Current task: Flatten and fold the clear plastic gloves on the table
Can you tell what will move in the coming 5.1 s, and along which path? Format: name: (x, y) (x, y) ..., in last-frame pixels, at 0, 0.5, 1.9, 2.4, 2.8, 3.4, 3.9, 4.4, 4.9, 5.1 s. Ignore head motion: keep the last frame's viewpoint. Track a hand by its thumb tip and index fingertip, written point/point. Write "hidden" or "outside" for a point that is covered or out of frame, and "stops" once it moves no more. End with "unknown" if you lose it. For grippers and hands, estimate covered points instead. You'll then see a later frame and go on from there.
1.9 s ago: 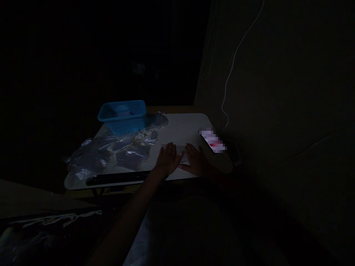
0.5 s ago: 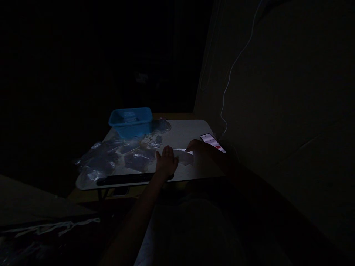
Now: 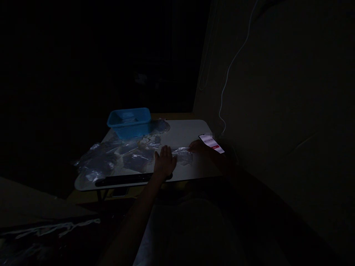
clear plastic glove: (181, 155) (181, 156) (179, 152) (179, 152) (177, 154) (175, 153) stops
left hand: (175, 156)/(170, 148) (168, 151)/(166, 142) (167, 150)/(165, 152) (168, 152)/(166, 153) (168, 149)/(166, 152) (165, 145)/(167, 146) (169, 151)/(167, 153) stops
right hand: (187, 150)/(190, 152) (190, 150)/(192, 151) (190, 149)/(190, 154) (188, 150)/(185, 143) (188, 153)/(189, 155) (179, 148)/(180, 150) (178, 150)/(181, 152) stops

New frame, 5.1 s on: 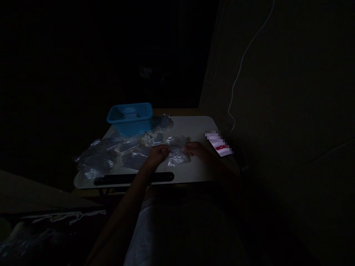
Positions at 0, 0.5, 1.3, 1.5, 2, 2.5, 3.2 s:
left hand: (172, 150)/(169, 151) (169, 152)/(171, 153) (170, 151)/(172, 150) (170, 152)/(172, 149) (170, 152)/(172, 148) (169, 152)/(172, 143) (184, 155)/(182, 149)

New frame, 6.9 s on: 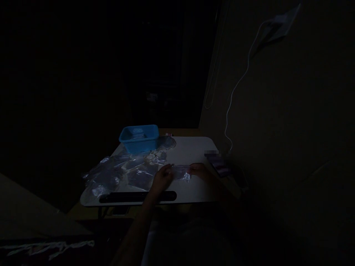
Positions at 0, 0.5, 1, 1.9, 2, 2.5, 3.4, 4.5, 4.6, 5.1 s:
clear plastic glove: (181, 172) (180, 174) (181, 174) (180, 173) (180, 170) (156, 139) (137, 140) (136, 139) (136, 139) (136, 142)
left hand: (174, 172)/(172, 165) (173, 174)/(172, 178) (174, 174)/(173, 177) (173, 173)/(171, 177) (173, 172)/(171, 176) (149, 138)/(148, 141) (125, 135)/(129, 134) (130, 145)/(131, 148) (130, 145)/(131, 148) (134, 147)/(134, 147)
right hand: (186, 172)/(188, 172) (186, 176)/(189, 177) (186, 175)/(190, 177) (186, 172)/(187, 174) (185, 169)/(187, 171) (162, 137)/(164, 139) (144, 139)/(143, 140) (140, 140)/(136, 138) (139, 142)/(135, 140) unknown

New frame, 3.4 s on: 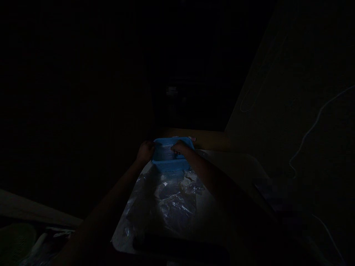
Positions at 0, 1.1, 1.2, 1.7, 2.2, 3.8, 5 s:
clear plastic glove: (190, 183) (190, 183) (190, 183) (190, 183) (190, 183) (190, 183) (200, 183)
left hand: (153, 146)/(157, 145) (159, 159)/(160, 163) (159, 160)/(160, 163) (162, 161)/(162, 160) (162, 159)/(161, 159) (265, 198)/(264, 194) (195, 187)/(195, 179)
right hand: (172, 150)/(172, 152) (168, 152)/(164, 149) (167, 154)/(163, 152) unknown

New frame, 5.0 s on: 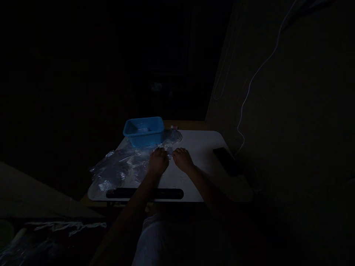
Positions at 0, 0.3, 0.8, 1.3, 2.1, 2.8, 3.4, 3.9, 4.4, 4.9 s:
clear plastic glove: (169, 153) (170, 154) (173, 154) (177, 158) (188, 149) (192, 164) stops
left hand: (166, 158)/(167, 153) (166, 158)/(167, 155) (169, 158)/(169, 152) (171, 160)/(169, 158) (168, 158)/(166, 149) (179, 162)/(186, 157) (183, 187)/(180, 184) (177, 173)/(174, 176) (171, 170)/(169, 170) (184, 186)/(181, 182)
right hand: (173, 155)/(173, 156) (177, 154)/(176, 155) (180, 156)/(177, 158) (187, 156)/(184, 155) (201, 155)/(199, 156) (205, 169)/(203, 170) (212, 155)/(211, 157) (214, 158)/(211, 153) (202, 177)/(198, 170) (211, 166)/(208, 160)

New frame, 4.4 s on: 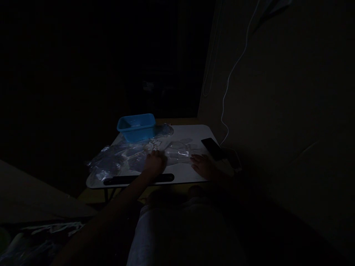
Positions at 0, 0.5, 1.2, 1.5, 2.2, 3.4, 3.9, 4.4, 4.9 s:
left hand: (164, 160)/(163, 161) (176, 172)/(173, 170) (180, 167)/(178, 163) (183, 172)/(176, 158) (179, 158)/(176, 151) unknown
right hand: (193, 165)/(189, 159) (200, 155)/(198, 150) (187, 164)/(183, 156) (185, 160)/(183, 152) (184, 164)/(184, 153) (189, 154)/(185, 149) (189, 154)/(185, 148) (188, 155)/(185, 149) (187, 158)/(185, 149)

